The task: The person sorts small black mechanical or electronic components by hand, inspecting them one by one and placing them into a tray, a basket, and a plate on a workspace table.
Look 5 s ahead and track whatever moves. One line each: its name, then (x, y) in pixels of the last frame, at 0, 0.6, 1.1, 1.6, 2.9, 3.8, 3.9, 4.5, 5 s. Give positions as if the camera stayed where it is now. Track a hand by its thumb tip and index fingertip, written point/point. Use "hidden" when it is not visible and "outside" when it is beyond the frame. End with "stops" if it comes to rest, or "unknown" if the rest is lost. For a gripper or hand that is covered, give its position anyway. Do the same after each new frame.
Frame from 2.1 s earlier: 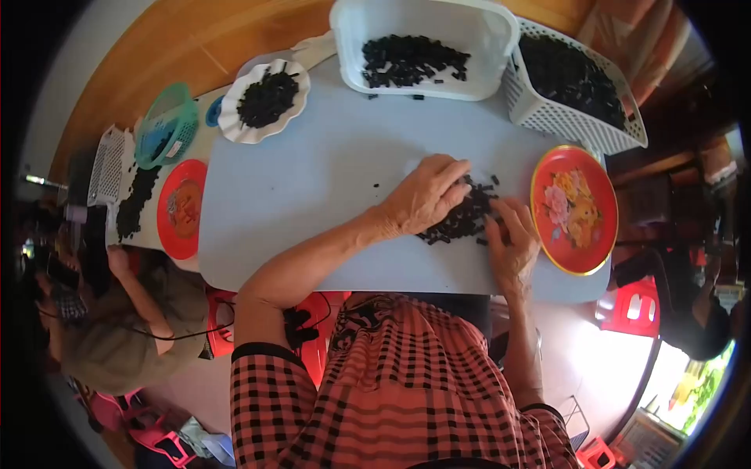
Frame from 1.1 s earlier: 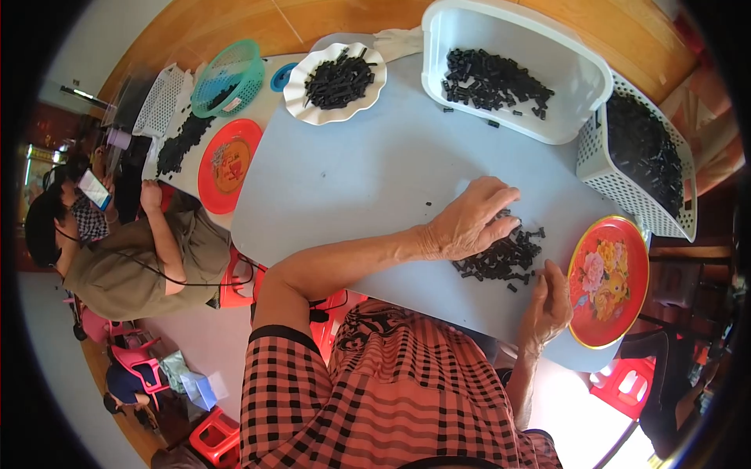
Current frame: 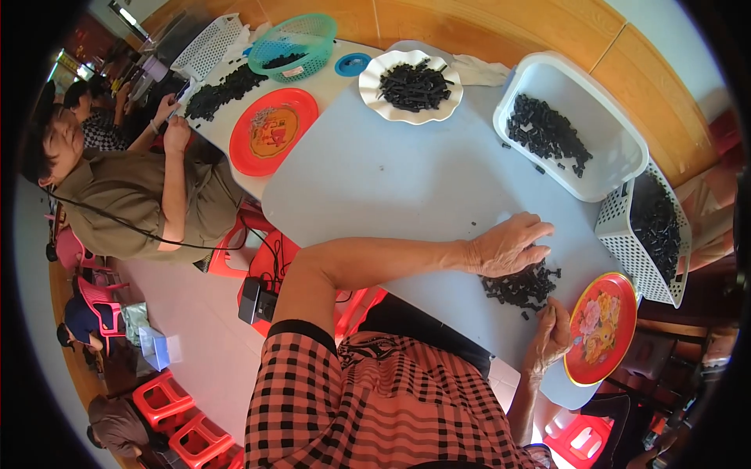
left hand: (541, 255)/(548, 234) (545, 228)/(545, 213) (503, 211)/(503, 204) (515, 216)/(508, 201) (519, 219)/(513, 200) stops
right hand: (552, 308)/(550, 300) (557, 309)/(558, 296) (428, 340)/(422, 336) (274, 388)/(254, 375) outside/(274, 465) outside/(265, 468) outside (286, 423)/(273, 419) (297, 380)/(278, 383)

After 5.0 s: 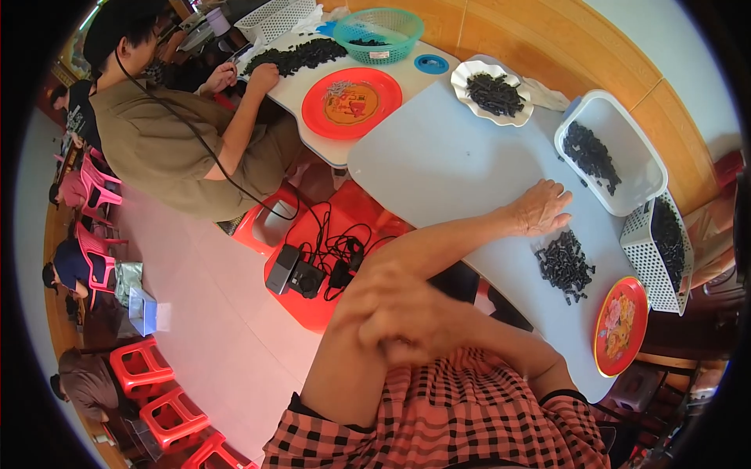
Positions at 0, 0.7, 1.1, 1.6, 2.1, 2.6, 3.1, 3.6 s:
right hand: (386, 334)/(374, 332) (392, 315)/(376, 309) (380, 385)/(345, 384) (394, 340)/(374, 323) (397, 316)/(371, 297) (365, 394)/(339, 381) (364, 350)/(350, 333) (379, 301)/(362, 279)

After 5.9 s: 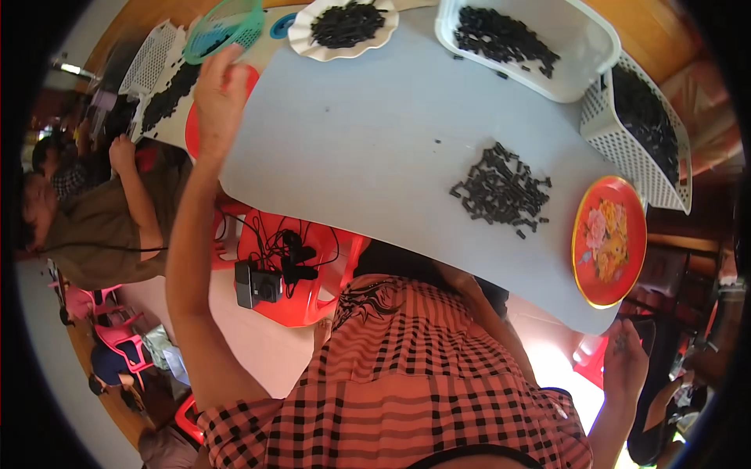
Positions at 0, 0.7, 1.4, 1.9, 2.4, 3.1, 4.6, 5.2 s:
left hand: (238, 65)/(238, 46) (209, 103)/(198, 117) (418, 66)/(410, 56) (229, 97)/(228, 90) (199, 103)/(202, 101) (578, 213)/(578, 212) (458, 173)/(468, 183) (475, 168)/(488, 177)
right hand: (631, 334)/(627, 322) (623, 343)/(616, 332) (513, 415)/(521, 404) (490, 275)/(492, 259) (421, 239)/(419, 225) (422, 246)/(419, 240) (515, 84)/(509, 73) (496, 85)/(499, 84)

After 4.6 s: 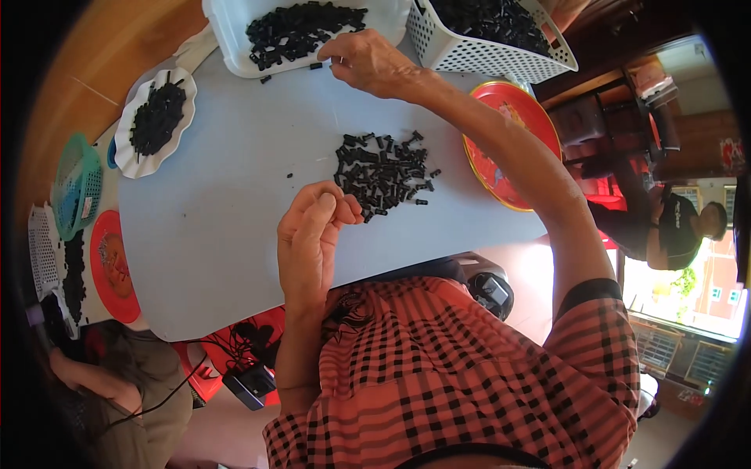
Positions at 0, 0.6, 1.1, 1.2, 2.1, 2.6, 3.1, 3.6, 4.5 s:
small black cylindrical component: (316, 66) (308, 75) (322, 81) (326, 84) (368, 158) (432, 167) (455, 173) stops
left hand: (326, 198)/(342, 200) (339, 180)/(357, 179) (337, 168)/(354, 168) (340, 166)/(356, 167) (383, 159)/(375, 146) (428, 170)/(436, 164) (453, 178)/(460, 176) stops
right hand: (336, 64)/(325, 58) (320, 76)/(323, 73) (332, 84)/(326, 78) (335, 85)/(330, 80) (387, 163)/(375, 157) (493, 131)/(492, 127) (491, 134)/(490, 129) (486, 142)/(484, 136) (464, 171)/(455, 166)

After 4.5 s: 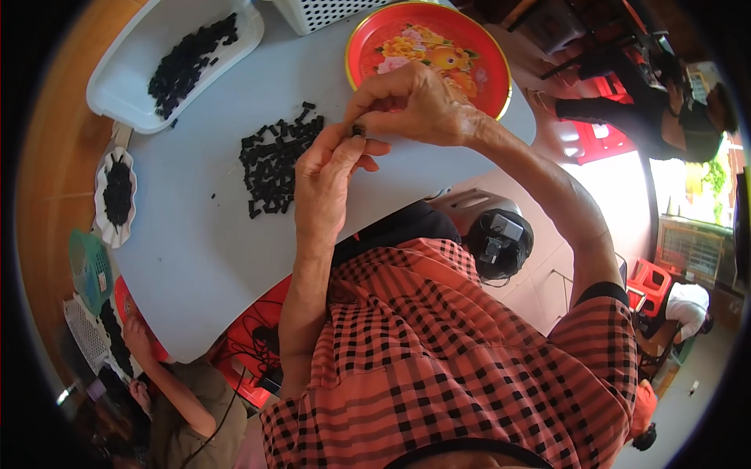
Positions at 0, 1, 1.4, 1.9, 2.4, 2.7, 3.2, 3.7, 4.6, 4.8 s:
small black cylindrical component: (358, 130) (302, 151) (324, 142) (319, 136) (314, 129) (316, 138) (315, 127) (316, 137) hidden hidden
tiny metal pin: (350, 123) (291, 121) (314, 130) (316, 124) (314, 114) (311, 127) (314, 120) hidden hidden hidden
left hand: (357, 134)/(369, 129) (301, 157)/(314, 147) (319, 151)/(338, 141) (327, 143)/(327, 136) (319, 135)/(312, 125) (317, 142)/(322, 134) (321, 132)/(325, 128) (307, 145)/(324, 133) (253, 156)/(280, 140) (222, 185)/(241, 167)
right hand: (369, 122)/(358, 121) (307, 119)/(295, 116) (322, 131)/(311, 126) (329, 133)/(320, 128) (324, 120)/(322, 114) (324, 127)/(320, 122) (329, 122)/(324, 120) (331, 156)/(304, 123) outside (297, 34)/(295, 28)

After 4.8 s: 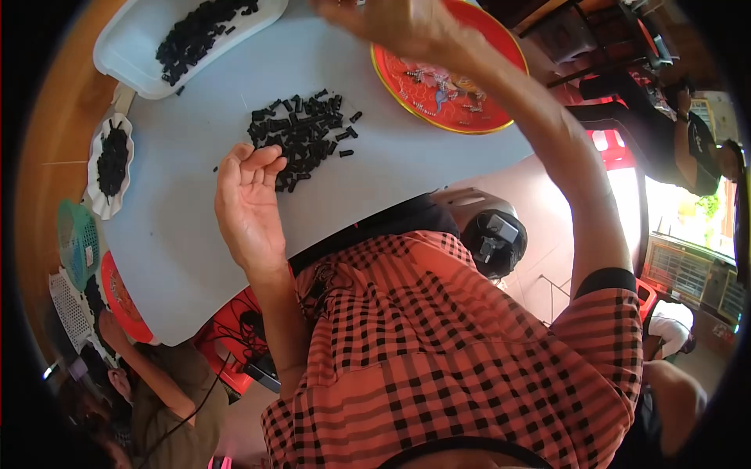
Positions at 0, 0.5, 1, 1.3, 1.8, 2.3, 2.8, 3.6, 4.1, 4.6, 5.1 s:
small black cylindrical component: hidden hidden hidden hidden hidden hidden hidden hidden hidden (283, 122) (327, 151)
tiny metal pin: hidden hidden hidden hidden hidden hidden (323, 164) (335, 158) (333, 154) (335, 151) (325, 143)
left hand: (229, 160)/(251, 143) (283, 159)/(297, 145) (296, 170)/(312, 159) (313, 178)/(329, 169) (349, 159)/(365, 155) (309, 139)/(321, 133) (199, 39)/(203, 30) (270, 120)/(277, 101) (277, 127)/(288, 106) (283, 125)/(290, 105) (320, 157)/(327, 143)
right hand: (331, 10)/(330, 4) (346, 120)/(335, 108) outside (360, 3)/outside (438, 75)/(432, 69) (405, 64)/(394, 60) (343, 167)/(327, 157) (349, 158)/(332, 146) (348, 154)/(333, 142) (344, 149)/(339, 137) (337, 144)/(325, 136)

